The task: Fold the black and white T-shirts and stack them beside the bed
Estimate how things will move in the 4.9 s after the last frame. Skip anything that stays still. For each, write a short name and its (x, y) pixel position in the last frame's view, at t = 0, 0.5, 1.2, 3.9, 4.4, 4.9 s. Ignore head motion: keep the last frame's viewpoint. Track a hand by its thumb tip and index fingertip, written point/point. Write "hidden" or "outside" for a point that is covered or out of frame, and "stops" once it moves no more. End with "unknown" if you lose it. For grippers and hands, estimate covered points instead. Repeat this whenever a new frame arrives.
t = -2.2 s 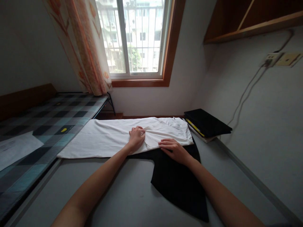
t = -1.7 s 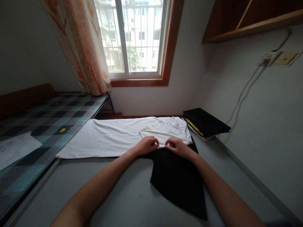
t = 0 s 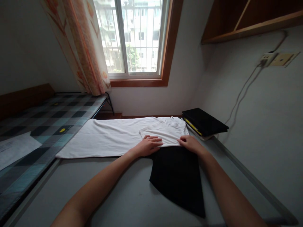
left hand: (159, 149)/(165, 146) (153, 148)/(158, 147) (79, 149)/(82, 151) (71, 136)/(73, 142) unknown
right hand: (177, 140)/(182, 145) (184, 145)/(182, 144) (187, 143)/(184, 142) (181, 137)/(181, 137) (184, 137)/(184, 138) (181, 134)/(182, 137)

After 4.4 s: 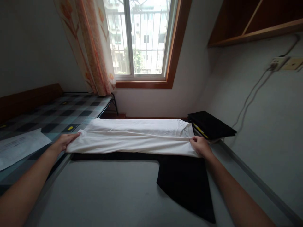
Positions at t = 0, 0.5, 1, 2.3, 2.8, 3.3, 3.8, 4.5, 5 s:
white T-shirt: (135, 137) (136, 136) (137, 137) (139, 137) (140, 136) (138, 144) (139, 143) stops
right hand: (190, 140)/(189, 141) (187, 136)/(188, 139) (166, 147)/(164, 141) (207, 150)/(201, 150) (215, 150)/(213, 151) (210, 165)/(207, 167) (188, 142)/(185, 142) (186, 141)/(189, 146) (188, 143)/(189, 145)

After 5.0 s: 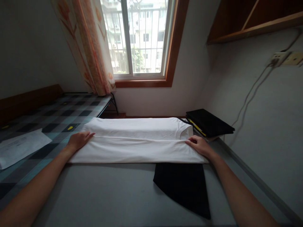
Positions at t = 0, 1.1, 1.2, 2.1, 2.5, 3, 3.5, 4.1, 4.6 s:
left hand: (94, 135)/(88, 139) (118, 134)/(116, 136) (117, 133)/(115, 136) (116, 135)/(115, 137) (116, 135)/(115, 137) (115, 135)/(115, 137) (123, 137)/(124, 137) (154, 142)/(156, 143) (151, 143)/(152, 142)
right hand: (186, 141)/(187, 143) (176, 142)/(175, 142) (177, 142)/(177, 141) (179, 143)/(177, 141) (179, 143)/(177, 141) (193, 138)/(191, 137) (188, 141)/(186, 140) (173, 141)/(173, 143) (181, 141)/(180, 141)

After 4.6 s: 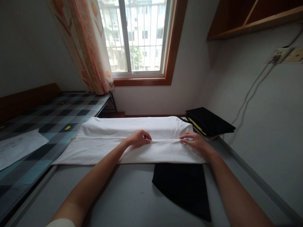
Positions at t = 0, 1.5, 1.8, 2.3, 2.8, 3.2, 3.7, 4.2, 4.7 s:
left hand: (150, 142)/(151, 141) (165, 142)/(167, 143) (165, 140)/(166, 140) (144, 140)/(142, 141) (98, 140)/(95, 141) (87, 136)/(85, 137) (105, 138)/(106, 135) (123, 145)/(125, 135) (122, 145)/(124, 137)
right hand: (181, 140)/(179, 140) (185, 140)/(187, 144) (185, 139)/(187, 143) (184, 140)/(187, 142) (184, 140)/(186, 142) (184, 139)/(187, 142) (176, 137)/(177, 140) (173, 138)/(176, 143) (173, 139)/(176, 143)

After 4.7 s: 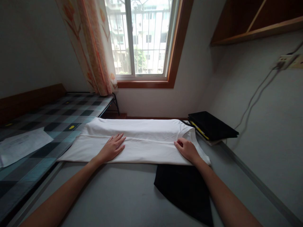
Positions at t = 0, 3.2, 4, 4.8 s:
left hand: (124, 146)/(127, 138) (115, 121)/(111, 122) (115, 123)/(115, 120) (94, 108)/(95, 105)
right hand: (175, 142)/(178, 146) (166, 118)/(168, 118) (162, 109)/(163, 109) (167, 112)/(168, 112)

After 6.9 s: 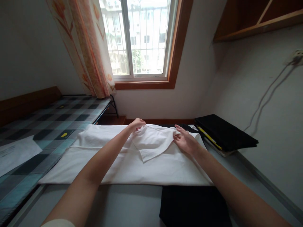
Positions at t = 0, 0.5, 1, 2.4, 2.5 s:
left hand: (146, 126)/(146, 125) (149, 122)/(146, 123) (149, 124)/(147, 123) (137, 124)/(138, 124) (133, 125)/(134, 125)
right hand: (175, 129)/(176, 125) (177, 128)/(177, 125) (178, 130)/(178, 125) (184, 116)/(182, 116) (184, 117)/(182, 116)

